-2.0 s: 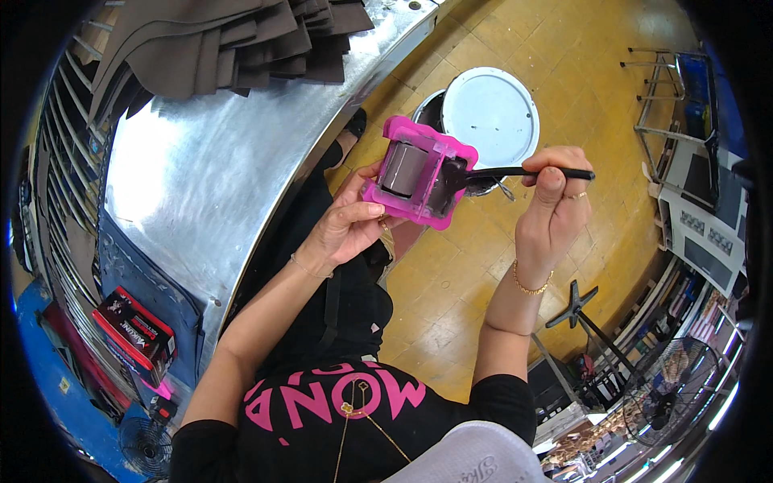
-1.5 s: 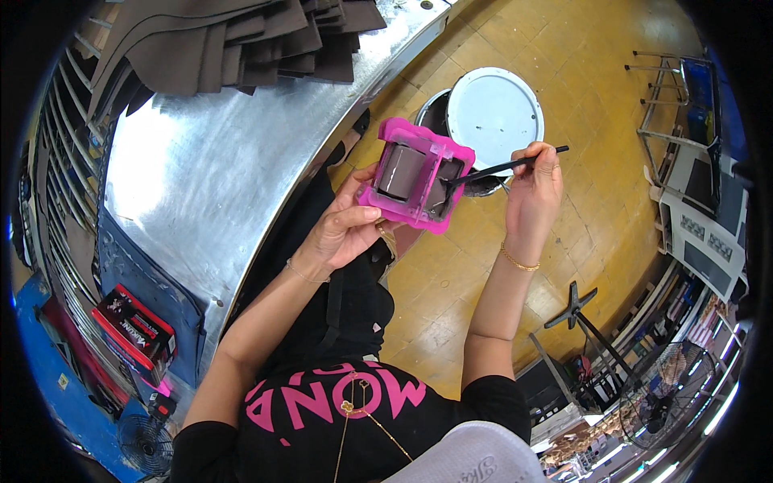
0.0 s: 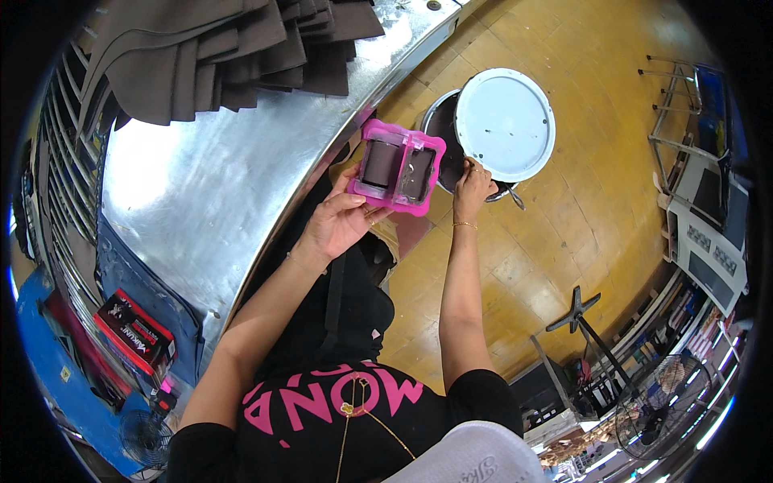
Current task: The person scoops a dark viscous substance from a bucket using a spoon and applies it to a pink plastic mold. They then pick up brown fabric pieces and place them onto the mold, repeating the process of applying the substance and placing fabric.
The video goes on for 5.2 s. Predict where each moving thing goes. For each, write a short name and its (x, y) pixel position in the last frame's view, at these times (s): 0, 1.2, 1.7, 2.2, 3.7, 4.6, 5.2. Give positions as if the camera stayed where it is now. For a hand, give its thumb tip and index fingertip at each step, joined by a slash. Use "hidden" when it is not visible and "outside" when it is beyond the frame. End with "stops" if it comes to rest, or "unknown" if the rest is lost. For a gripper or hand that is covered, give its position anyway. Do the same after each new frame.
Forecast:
pink plastic roller box: (396, 168) (423, 194) (417, 188) (418, 183) (406, 159) (403, 167) (410, 172)
long black spoon: (467, 163) (530, 230) (502, 182) (514, 192) (479, 177) (499, 186) (539, 209)
left hand: (359, 199)/(369, 161) (377, 236)/(389, 176) (374, 230)/(385, 172) (376, 225)/(383, 167) (371, 198)/(373, 149) (367, 204)/(371, 159) (374, 212)/(377, 162)
right hand: (469, 162)/(468, 158) (574, 240)/(547, 225) (554, 175)/(529, 174) (581, 190)/(557, 185) (478, 174)/(478, 171) (497, 184)/(497, 183) (592, 220)/(575, 213)

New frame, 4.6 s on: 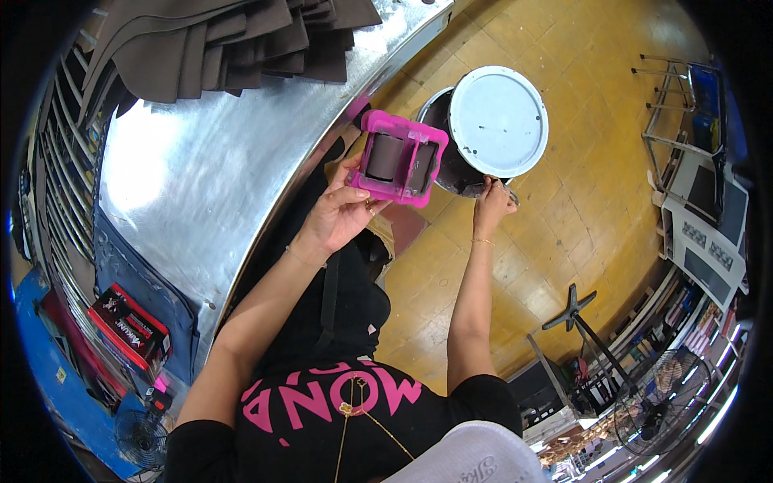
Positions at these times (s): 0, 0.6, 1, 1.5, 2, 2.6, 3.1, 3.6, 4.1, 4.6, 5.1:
pink plastic roller box: (399, 159) (405, 164) (410, 169) (406, 173) (407, 172) (414, 167) (403, 159) (390, 157) (406, 164) (421, 170) (417, 169)
long black spoon: (493, 182) (533, 196) (472, 162) (483, 152) (499, 172) (514, 174) (518, 174) (474, 167) (532, 193) (516, 191) (492, 161)
left hand: (363, 196)/(367, 152) (370, 203)/(373, 155) (372, 209)/(377, 158) (366, 208)/(377, 158) (370, 208)/(376, 157) (371, 200)/(383, 153) (366, 189)/(373, 149) (353, 189)/(360, 151) (367, 195)/(376, 154) (380, 208)/(390, 158) (375, 205)/(386, 156)
right hand: (492, 181)/(491, 180) (586, 205)/(569, 199) (481, 141)/(482, 153) (526, 136)/(499, 140) (556, 164)/(534, 162) (579, 174)/(558, 168) (562, 177)/(546, 174) (474, 168)/(475, 165) (561, 205)/(554, 199) (536, 189)/(527, 188) (539, 150)/(513, 152)

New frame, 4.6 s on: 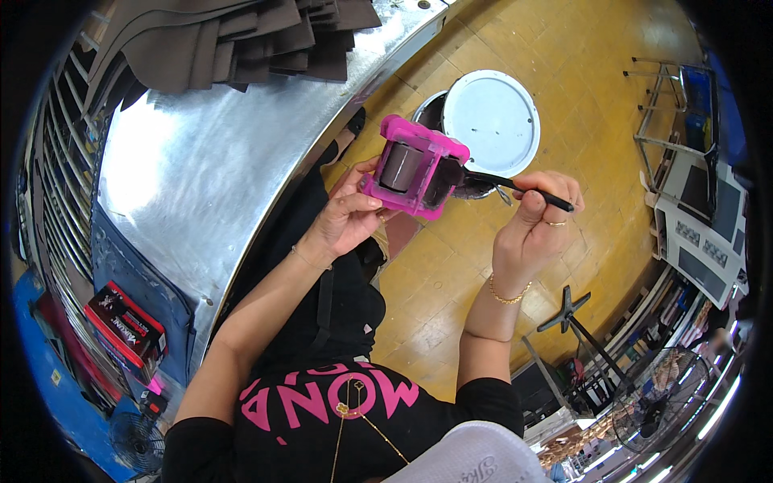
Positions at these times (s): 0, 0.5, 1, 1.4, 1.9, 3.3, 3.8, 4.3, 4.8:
pink plastic roller box: (415, 168) (412, 167) (408, 165) (408, 165) (396, 159) (379, 160) (375, 156) (380, 150) (378, 141)
long black spoon: (507, 184) (484, 158) (493, 166) (505, 173) (487, 175) (447, 176) (441, 167) (452, 168) (457, 178)
left hand: (376, 204)/(385, 157) (371, 202)/(381, 154) (371, 200)/(378, 154) (367, 196)/(379, 152) (356, 189)/(367, 152) (344, 190)/(351, 156) (342, 185)/(348, 151) (351, 172)/(356, 148) (352, 162)/(355, 139)
right hand: (526, 181)/(518, 180) (529, 147)/(505, 149) (548, 156)/(528, 156) (567, 169)/(548, 165) (505, 173)/(502, 171) (454, 175)/(453, 172) (454, 171)/(448, 165) (472, 192)/(465, 184) (481, 201)/(473, 193)

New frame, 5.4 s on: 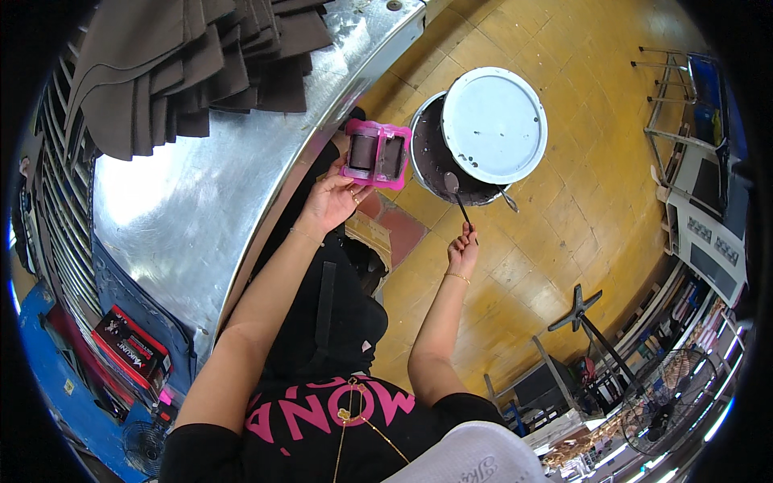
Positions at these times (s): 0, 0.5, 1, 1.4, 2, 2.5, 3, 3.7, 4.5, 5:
pink plastic roller box: (376, 155) (383, 161) (400, 166) (428, 160) (425, 158) (404, 151) (367, 139) (370, 145) (382, 163) (401, 167)
long black spoon: (461, 208) (458, 228) (491, 221) (514, 214) (475, 220) (519, 201) (445, 175) (444, 167) (454, 226) (490, 225)
left hand: (348, 178)/(352, 153) (354, 185)/(359, 156) (369, 191)/(376, 159) (393, 193)/(399, 150) (390, 195)/(396, 151) (375, 188)/(378, 149) (343, 175)/(346, 151) (345, 178)/(348, 149) (355, 194)/(358, 162) (372, 197)/(376, 164)
right hand: (477, 232)/(472, 224) (470, 255)/(467, 247) (514, 252)/(506, 244) (556, 257)/(545, 240) (480, 253)/(486, 239) (560, 241)/(547, 227) (464, 178)/(460, 175) (461, 194)/(457, 185) (464, 255)/(462, 248) (511, 256)/(503, 247)

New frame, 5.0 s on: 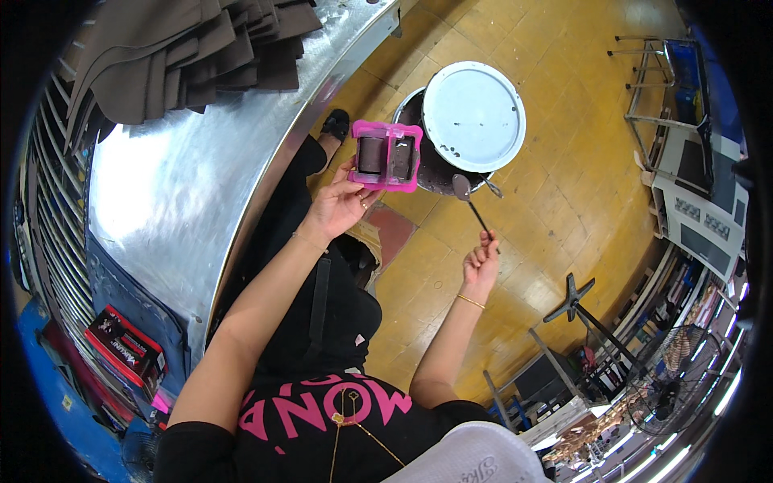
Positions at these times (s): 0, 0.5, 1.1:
pink plastic roller box: (385, 156) (414, 147) (414, 144)
long black spoon: (476, 213) (491, 183) (471, 195)
left hand: (358, 185)/(361, 155) (382, 182)/(387, 143) (384, 181)/(387, 141)
right hand: (499, 241)/(491, 232) (543, 220)/(527, 206) (484, 236)/(488, 218)

